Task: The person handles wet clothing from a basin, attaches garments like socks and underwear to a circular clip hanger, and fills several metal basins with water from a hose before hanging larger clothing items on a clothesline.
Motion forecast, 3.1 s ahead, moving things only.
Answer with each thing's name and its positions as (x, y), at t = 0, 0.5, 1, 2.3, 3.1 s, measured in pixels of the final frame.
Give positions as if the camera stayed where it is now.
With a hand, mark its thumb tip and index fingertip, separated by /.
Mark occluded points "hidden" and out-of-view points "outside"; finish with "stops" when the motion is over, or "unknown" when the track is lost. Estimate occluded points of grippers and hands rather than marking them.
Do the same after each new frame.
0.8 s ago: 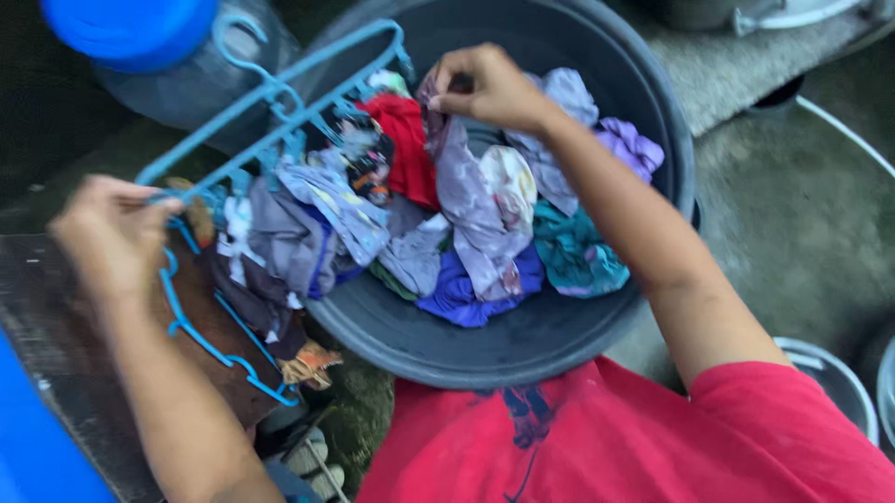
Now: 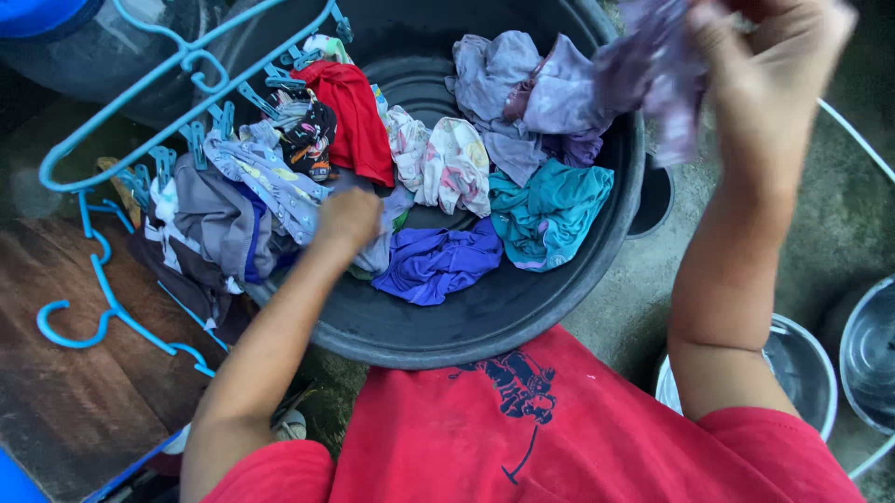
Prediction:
blue clip hanger with clothes: (196, 95) (196, 95) (196, 95) (179, 89) (208, 137)
lilac patterned garment: (636, 70) (493, 92) stops
gray underwear: (378, 231) (413, 178) (443, 172) (364, 114) (385, 175)
left hand: (377, 222)/(374, 212) (417, 95)/(385, 67) (413, 92)/(384, 104) (293, 67)/(292, 53) (361, 236)/(350, 217)
right hand: (700, 22)/(700, 11) (474, 100)/(491, 62) (491, 87)/(504, 75) (336, 46)/outside (367, 113)/(361, 81)

